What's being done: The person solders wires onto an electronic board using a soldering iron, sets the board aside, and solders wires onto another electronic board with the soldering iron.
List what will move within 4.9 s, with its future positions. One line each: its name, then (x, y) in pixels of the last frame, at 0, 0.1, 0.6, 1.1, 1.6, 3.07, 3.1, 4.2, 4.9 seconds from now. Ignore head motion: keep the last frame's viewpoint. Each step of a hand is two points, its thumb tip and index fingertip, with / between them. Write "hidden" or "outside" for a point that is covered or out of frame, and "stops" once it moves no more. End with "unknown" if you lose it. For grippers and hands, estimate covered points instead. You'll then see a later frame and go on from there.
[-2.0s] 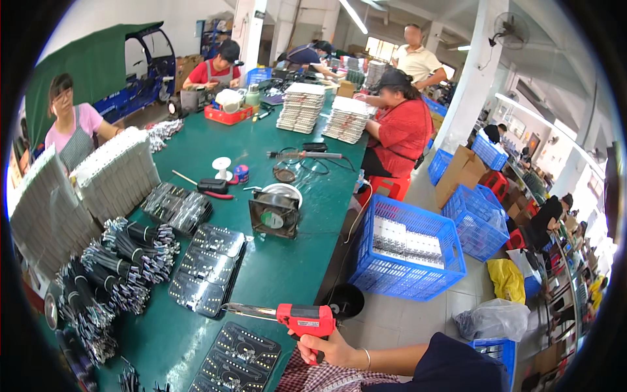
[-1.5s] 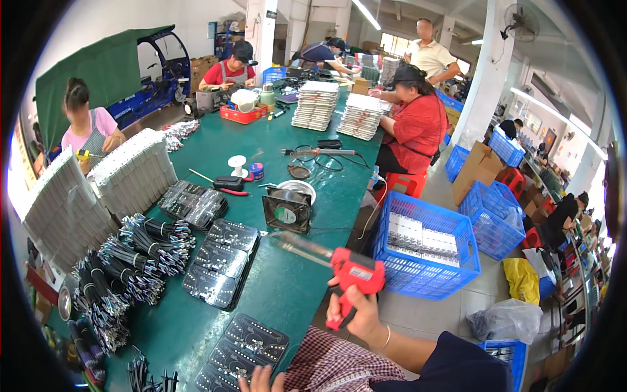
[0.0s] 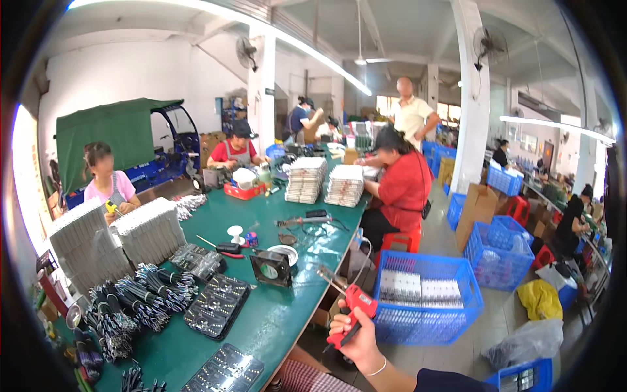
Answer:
red soldering gun: (353, 297) (349, 295) (350, 289) (367, 279) (387, 284) (350, 285) (347, 284) (340, 284) (331, 291)
right hand: (358, 309)/(342, 304) (355, 309)/(340, 305) (355, 303)/(339, 299) (370, 292)/(357, 285) (386, 297)/(376, 288) (349, 307)/(336, 293) (344, 306)/(330, 292) (347, 302)/(325, 299) (337, 312)/(319, 307)

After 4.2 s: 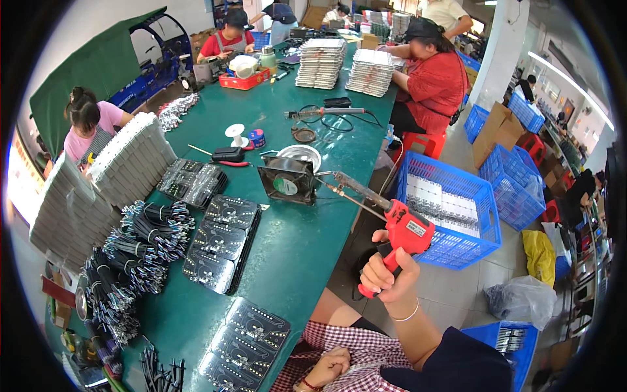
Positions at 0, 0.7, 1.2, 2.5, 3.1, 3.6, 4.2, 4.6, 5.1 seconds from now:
red soldering gun: (397, 218) (385, 228) (360, 276) (363, 267) (348, 246) (342, 248) (339, 240) (258, 306) (270, 306)
black sleeved wire cable: hidden hidden hidden hidden hidden hidden (170, 389) (227, 388) (252, 388)
left hand: (341, 367)/(343, 369) (359, 367)/(364, 362) (344, 281)/(271, 225) (358, 312)/(328, 287) (303, 354)/(277, 333) (300, 360)/(281, 337) (176, 369)/(171, 368) (259, 367)/(240, 362) (278, 362)/(258, 361)
right hand: (405, 246)/(374, 238) (395, 264)/(367, 252) (367, 313)/(344, 291) (370, 302)/(353, 282) (358, 281)/(345, 263) (352, 272)/(335, 263) (350, 264)/(335, 257) (273, 351)/(266, 335) (276, 354)/(274, 332)

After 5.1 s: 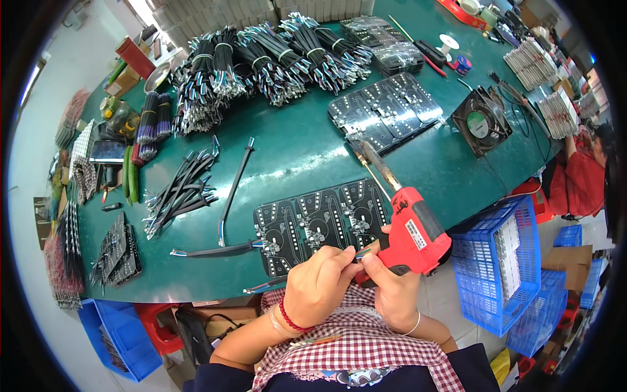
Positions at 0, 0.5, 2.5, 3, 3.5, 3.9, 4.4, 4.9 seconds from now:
red soldering gun: (407, 207) (411, 231) (401, 262) (401, 261) (405, 260) (402, 261) (399, 262) (404, 262)
black sleeved wire cable: (306, 271) (226, 260) hidden (247, 252) stops
left hand: (357, 264)/(349, 251) (279, 253)/(276, 240) unknown
right hand: (369, 256)/(379, 232) (395, 268)/(394, 242) (395, 289)/(397, 287) stops

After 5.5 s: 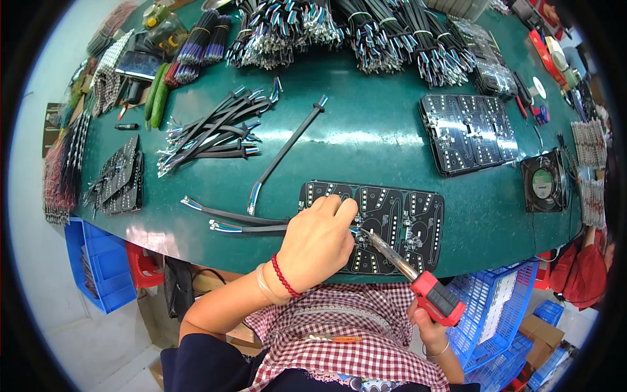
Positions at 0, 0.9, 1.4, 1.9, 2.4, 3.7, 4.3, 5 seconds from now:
red soldering gun: (424, 284) (424, 287) (423, 289) (424, 290) (427, 289) (428, 283) (432, 285) (466, 243)
black sleeved wire cable: (284, 150) (284, 150) (284, 150) (284, 150) (284, 150) (284, 150) (284, 150) (289, 136)
left hand: (344, 230)/(343, 221) (343, 230)/(343, 219) (344, 230)/(344, 219) (343, 230)/(345, 218) (343, 230)/(343, 220) (348, 232)/(343, 220) (349, 233)/(344, 221) (296, 163)/(294, 145)
right hand: (412, 312)/(411, 307) (411, 315)/(412, 308) (409, 317)/(412, 309) (408, 318)/(412, 310) (415, 317)/(415, 311) (418, 313)/(417, 304) (419, 314)/(418, 309) (455, 273)/(445, 255)

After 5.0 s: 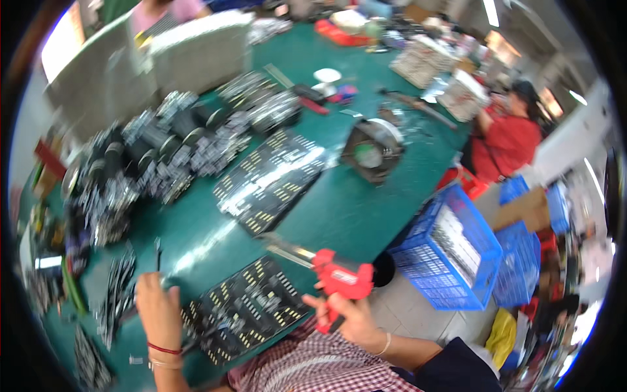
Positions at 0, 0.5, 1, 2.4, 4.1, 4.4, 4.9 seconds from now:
red soldering gun: (328, 267) (310, 267) (284, 287) (351, 262) (351, 312) (353, 315) (356, 315)
black sleeved wire cable: (159, 279) hidden hidden (225, 348) (211, 339) stops
left hand: (175, 294)/(165, 283) (249, 324)/(244, 315) (280, 348)/(273, 344) (257, 329)/(238, 323) (255, 316)/(244, 311) stops
right hand: (334, 296)/(321, 286) (297, 319)/(292, 303) (290, 338)/(293, 316) (331, 306)/(334, 280) (355, 339)/(353, 337) (355, 342)/(357, 338) (357, 342)/(359, 339)

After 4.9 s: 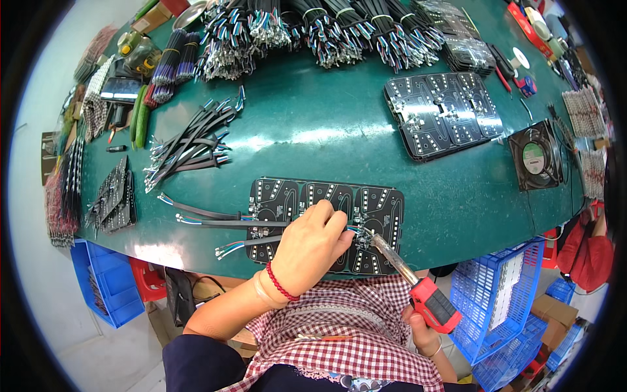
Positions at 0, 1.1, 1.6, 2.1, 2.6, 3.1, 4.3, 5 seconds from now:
red soldering gun: (423, 291) (429, 291) (426, 289) (425, 290) (432, 293) (430, 289) (443, 281) (482, 276)
left hand: (347, 235)/(339, 227) (348, 235)/(340, 227) (347, 235)/(339, 228) (348, 235)/(340, 227) (348, 235)/(339, 228) (347, 235)/(340, 227) (348, 236)/(339, 229) (327, 281)/(326, 233)
right hand: (406, 317)/(406, 314) (413, 320)/(406, 322) (415, 319)/(407, 323) (411, 321)/(407, 326) (420, 324)/(411, 324) (421, 320)/(412, 324) (436, 312)/(428, 298) (471, 305)/(460, 286)

